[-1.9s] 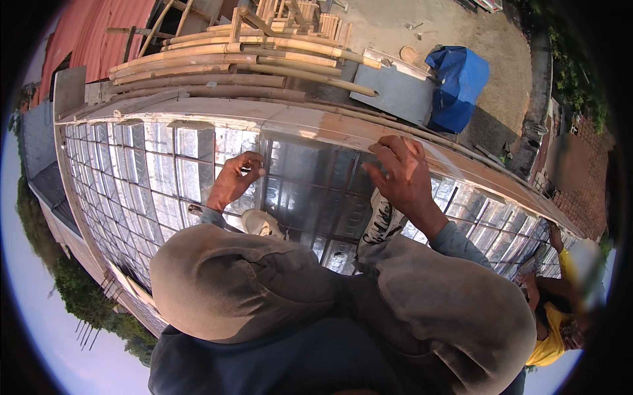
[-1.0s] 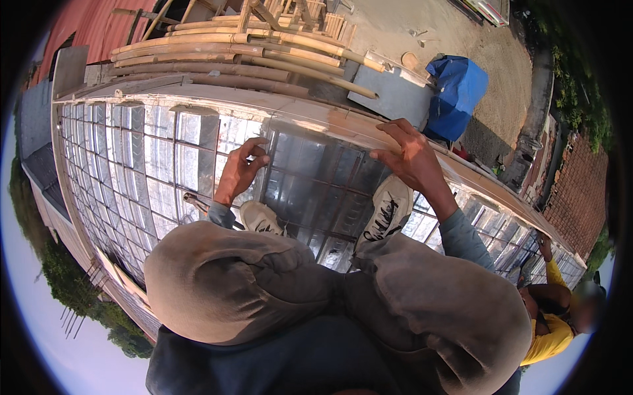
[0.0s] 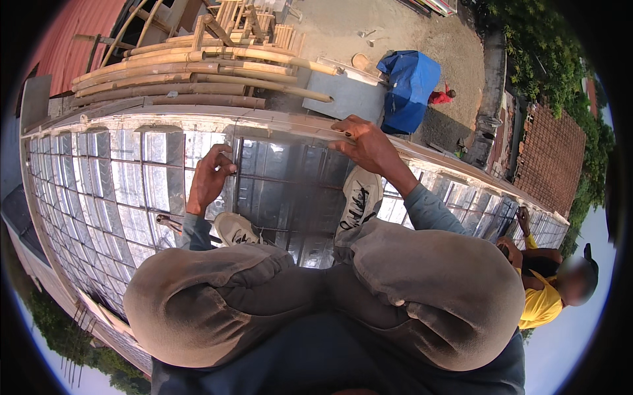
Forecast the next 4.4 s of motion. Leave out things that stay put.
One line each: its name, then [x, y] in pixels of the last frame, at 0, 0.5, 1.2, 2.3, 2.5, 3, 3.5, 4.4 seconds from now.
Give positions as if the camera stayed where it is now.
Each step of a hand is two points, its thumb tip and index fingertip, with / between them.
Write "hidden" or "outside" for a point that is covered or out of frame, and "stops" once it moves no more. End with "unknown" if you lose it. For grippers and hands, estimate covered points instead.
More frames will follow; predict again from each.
left hand: [233, 167]/[231, 152] [187, 215]/[178, 211] [176, 231]/[165, 241] [301, 141]/[304, 124] [303, 139]/[304, 128] [262, 136]/[257, 129] [272, 133]/[278, 141] [215, 188]/[204, 184]
right hand: [333, 146]/[336, 128] [357, 127]/[360, 114] [300, 193]/[294, 187] [324, 131]/[324, 132] [316, 127]/[320, 132] [321, 97]/[313, 101] [275, 118]/[289, 122] [304, 113]/[296, 117]

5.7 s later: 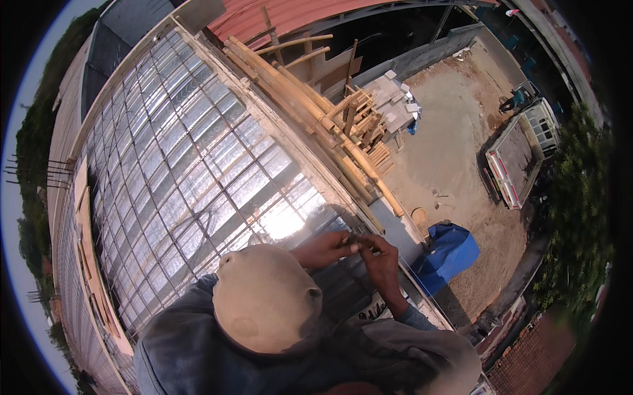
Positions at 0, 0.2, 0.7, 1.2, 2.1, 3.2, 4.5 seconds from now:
metal pincers: [346, 242] [349, 246] [337, 251] [384, 201] [396, 210] [389, 213] [395, 207]
left hand: [354, 248]/[351, 248] [350, 250]/[352, 246] [350, 249]/[351, 249] [398, 196]/[405, 191] [358, 227]/[361, 213] stops
right hand: [359, 246]/[358, 238] [357, 242]/[357, 233] [356, 235]/[356, 226] [362, 221]/[370, 198] [412, 211]/[403, 198] [411, 204]/[400, 193] [407, 196]/[404, 190]

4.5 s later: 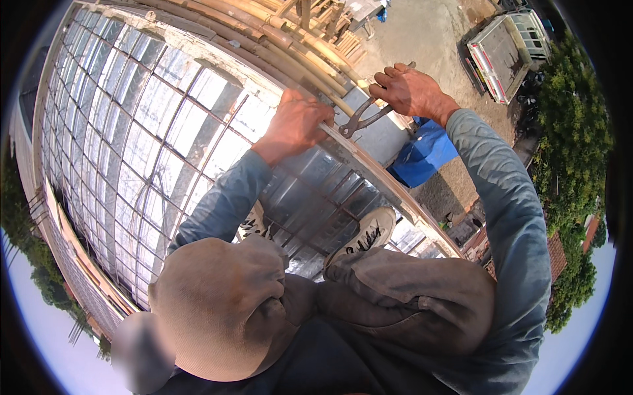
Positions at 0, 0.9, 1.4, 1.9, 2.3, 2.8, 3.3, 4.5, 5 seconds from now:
metal pincers: [370, 112] [383, 129] [326, 204] [290, 164] [286, 172] [290, 178] stops
thin tie wire: [153, 193] [153, 193] [153, 193] [153, 193] [153, 193] [158, 170] [134, 169] [472, 25] [409, 91]
left hand: [324, 138]/[325, 126] [341, 143]/[333, 133] [244, 159]/[252, 153] [186, 133]/[185, 135] [186, 149]/[175, 146] [173, 171]/[164, 169] [152, 162]/[144, 157] unknown
right hand: [385, 97]/[380, 89] [420, 131]/[411, 119] [354, 216]/[349, 207] [317, 187]/[308, 160] [329, 192]/[316, 169] [317, 179]/[313, 165] [331, 154]/[328, 148] [498, 91]/[438, 24] [440, 107]/[432, 96]

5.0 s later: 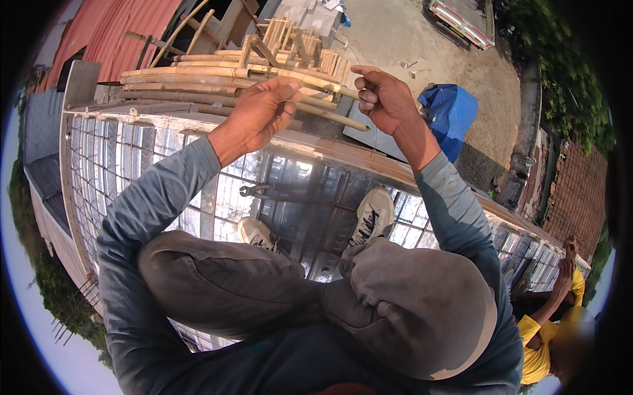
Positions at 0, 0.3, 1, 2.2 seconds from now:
thin tie wire: [324, 77] [338, 73] [292, 86] [258, 103]
left hand: [294, 85]/[300, 87] [315, 85]/[319, 85] [270, 45]/[278, 39] [206, 22]/[212, 23]
right hand: [366, 73]/[355, 68] [355, 83]/[345, 78] [312, 105]/[292, 112] [303, 114]/[289, 130]

